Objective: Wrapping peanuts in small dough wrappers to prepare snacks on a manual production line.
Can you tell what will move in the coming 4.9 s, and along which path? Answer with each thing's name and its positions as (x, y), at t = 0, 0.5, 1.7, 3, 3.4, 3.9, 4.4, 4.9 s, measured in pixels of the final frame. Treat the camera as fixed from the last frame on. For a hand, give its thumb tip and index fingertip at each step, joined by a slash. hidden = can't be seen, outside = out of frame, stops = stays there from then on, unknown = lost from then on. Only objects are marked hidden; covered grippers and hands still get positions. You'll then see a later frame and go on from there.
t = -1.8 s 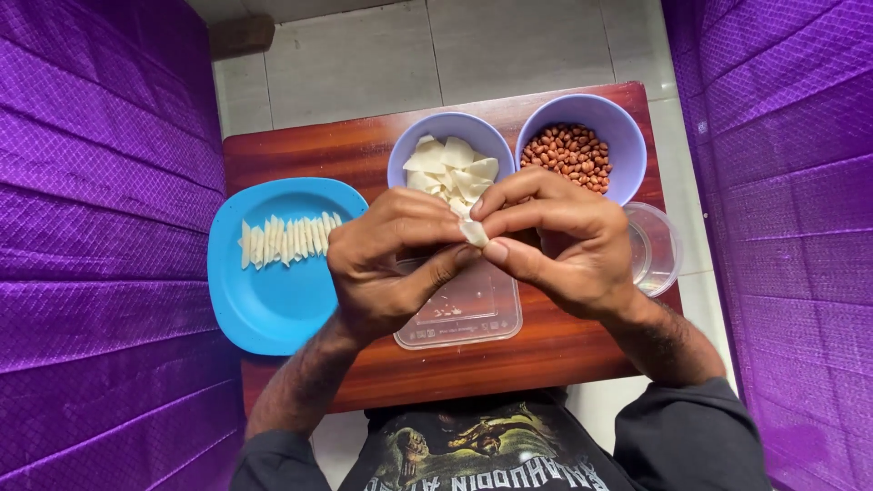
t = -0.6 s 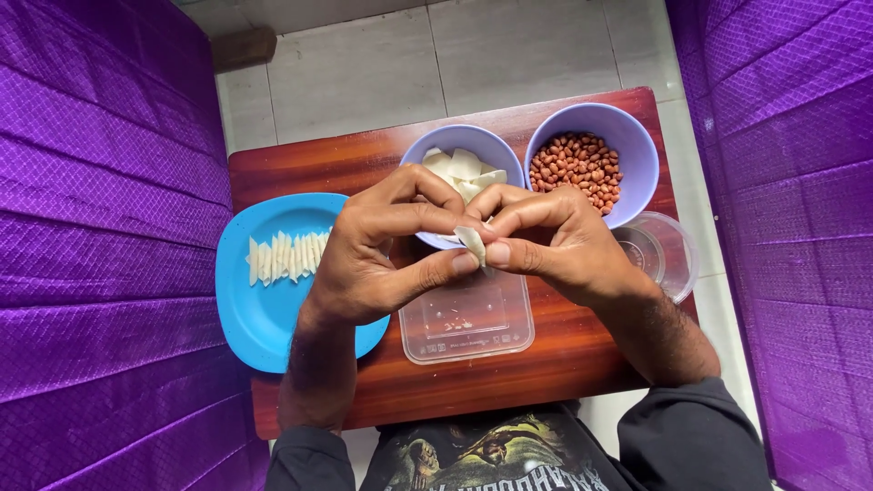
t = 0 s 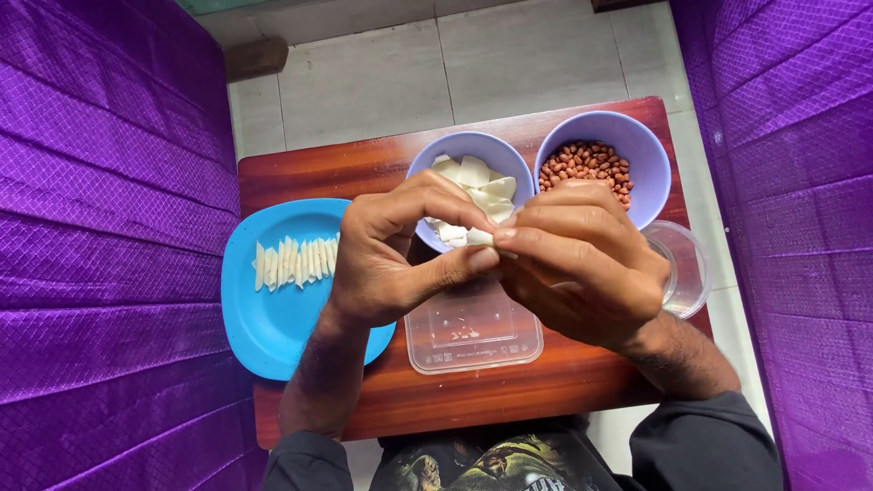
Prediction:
rolled white dough wrapper: (480, 237) (482, 240) (495, 238) (487, 237) (448, 226) (450, 231) (466, 224) (560, 253)
left hand: (495, 255)/(486, 232) (504, 263)/(496, 234) (508, 253)/(495, 230) (500, 256)/(482, 234) (460, 242)/(444, 224) (462, 244)/(443, 228) (474, 242)/(459, 224) (565, 265)/(558, 249)
right hand: (491, 259)/(503, 234) (512, 256)/(512, 243) (520, 245)/(516, 231) (547, 266)/(565, 238) (607, 236)/(620, 202) (594, 299)/(632, 253) (598, 291)/(628, 267) (643, 244)/(642, 248)

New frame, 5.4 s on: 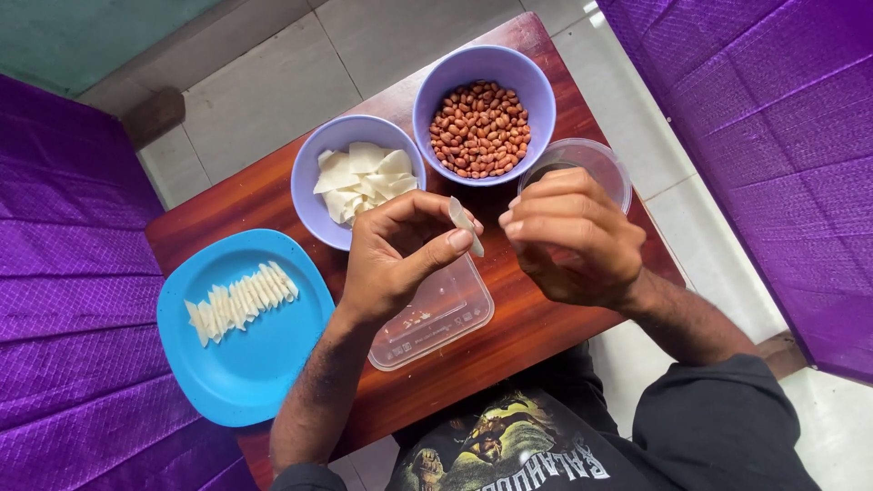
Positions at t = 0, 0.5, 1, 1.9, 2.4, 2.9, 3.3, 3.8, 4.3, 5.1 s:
rolled white dough wrapper: (465, 226) (453, 230) (333, 246) (323, 252) (324, 262) (332, 258) (314, 246) (309, 238) (298, 210) (295, 231)
left hand: (475, 237)/(473, 219) (461, 243)/(457, 224) (334, 259)/(330, 238) (335, 268)/(323, 239) (338, 276)/(326, 250) (347, 276)/(323, 253) (330, 266)/(303, 242) (336, 270)/(270, 208) (318, 235)/(268, 180) (344, 241)/(274, 187)
right hand: (503, 225)/(500, 226) (508, 239)/(506, 245) (375, 239)/(368, 221) (345, 252)/(332, 188) (346, 263)/(331, 206) (350, 249)/(334, 197) (352, 232)/(345, 182) (338, 212)/(342, 201) (319, 244)/(329, 178) (333, 245)/(357, 325)

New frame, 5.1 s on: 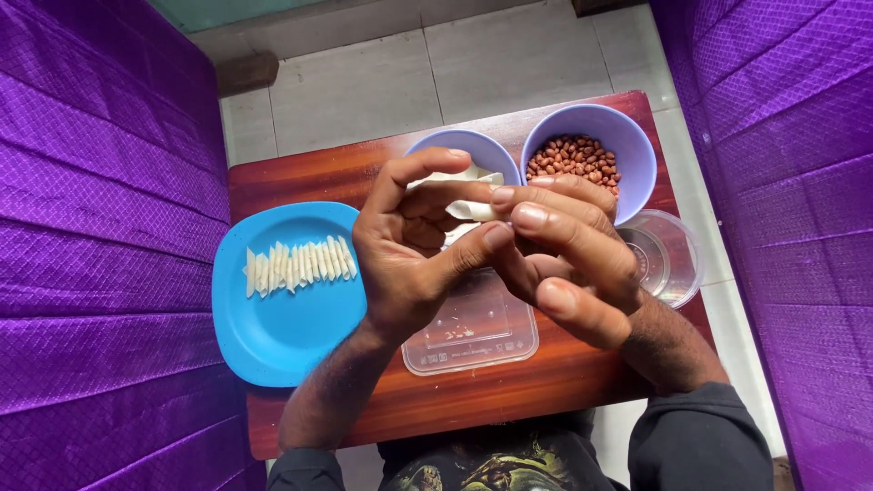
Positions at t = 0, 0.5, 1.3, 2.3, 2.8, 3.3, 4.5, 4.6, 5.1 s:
rolled white dough wrapper: (472, 210) (496, 211) (480, 222) (460, 213) (449, 223) (448, 220) (453, 217) (451, 218) (460, 220)
left hand: (500, 232)/(457, 168) (457, 225)/(405, 171) (448, 233)/(415, 213) (460, 223)/(441, 205) (465, 228)/(440, 207) (463, 221)/(436, 191) (482, 224)/(433, 156) stops
right hand: (488, 233)/(548, 303) (503, 215)/(592, 253) (490, 237)/(570, 243) (483, 241)/(519, 155) (499, 215)/(537, 162) (502, 216)/(548, 181) (471, 232)/(513, 227) (473, 232)/(507, 233) (473, 239)/(505, 240)

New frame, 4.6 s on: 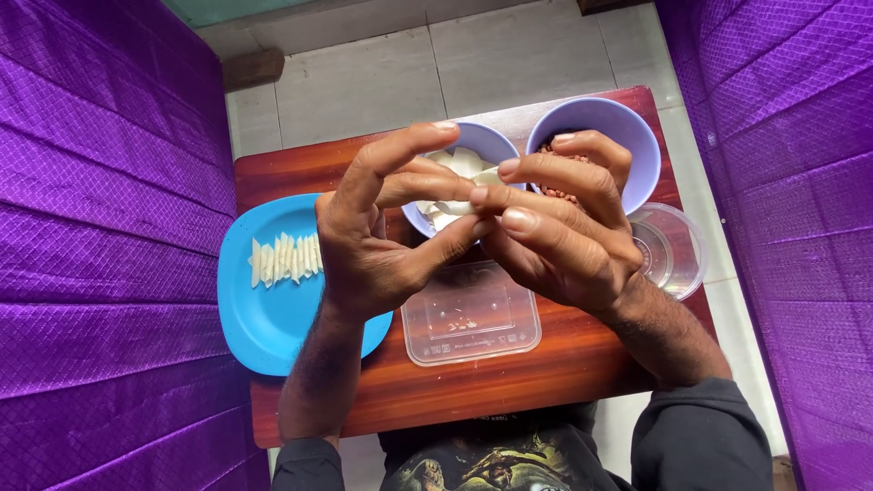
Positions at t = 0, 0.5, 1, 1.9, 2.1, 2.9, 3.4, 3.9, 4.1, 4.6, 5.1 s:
rolled white dough wrapper: (461, 207) (470, 209) (486, 201) (488, 202) (486, 201) (494, 210) (388, 262) (330, 290) (284, 272) (249, 266) (261, 253)
left hand: (492, 214)/(448, 147) (494, 220)/(446, 144) (493, 213)/(469, 184) (477, 208)/(435, 158) (447, 204)/(411, 157) (462, 225)/(450, 207) (315, 256)/(295, 249) (262, 271)/(245, 265) (230, 277)/(224, 271) (239, 284)/(231, 283) (249, 271)/(244, 268)
right hand: (483, 222)/(518, 220) (483, 228)/(516, 228) (488, 216)/(535, 236) (480, 215)/(535, 236) (487, 213)/(547, 225) (499, 208)/(559, 112) (392, 258)/(386, 207) (329, 294)/(301, 272) (283, 273)/(242, 257) (250, 260)/(211, 262) (270, 231)/(239, 230)

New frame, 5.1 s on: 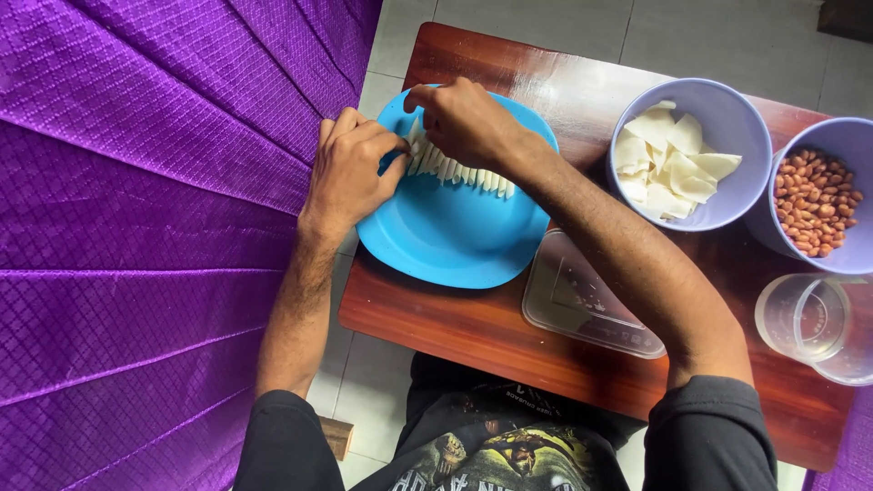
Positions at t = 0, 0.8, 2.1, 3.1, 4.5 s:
thin white dough wrapper: hidden hidden (700, 135) (690, 172) (772, 129)
left hand: (407, 155)/(404, 149) (411, 158)/(407, 151) (643, 182)/(667, 146) (637, 172)/(650, 165) (713, 175)/(724, 138)
right hand: (439, 122)/(409, 107) (463, 109)/(442, 96) (711, 156)/(697, 126) (725, 180)/(724, 157) (780, 150)/(776, 101)

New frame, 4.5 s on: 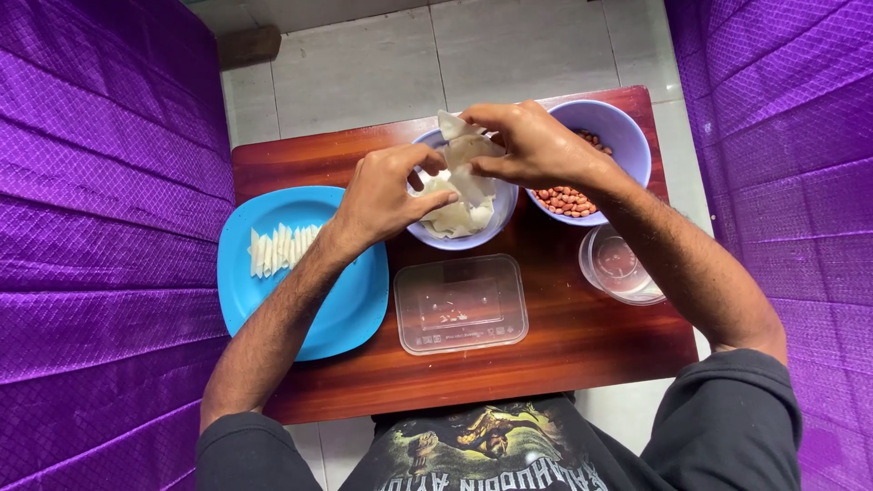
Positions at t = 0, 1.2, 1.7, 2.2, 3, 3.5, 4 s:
thin white dough wrapper: (469, 153) (465, 167) (466, 162) (456, 168) (472, 266) (471, 315) (475, 320)
left hand: (451, 198)/(443, 171) (443, 171)/(440, 165) (430, 166)/(427, 167) (450, 180)/(446, 173) (460, 256)/(460, 246) (473, 307)/(474, 287) (470, 304)/(469, 293)
right hand: (482, 164)/(460, 133) (466, 162)/(450, 138) (475, 151)/(465, 142) (451, 192)/(444, 148) (476, 258)/(463, 245) (489, 313)/(476, 302) (486, 323)/(481, 316)

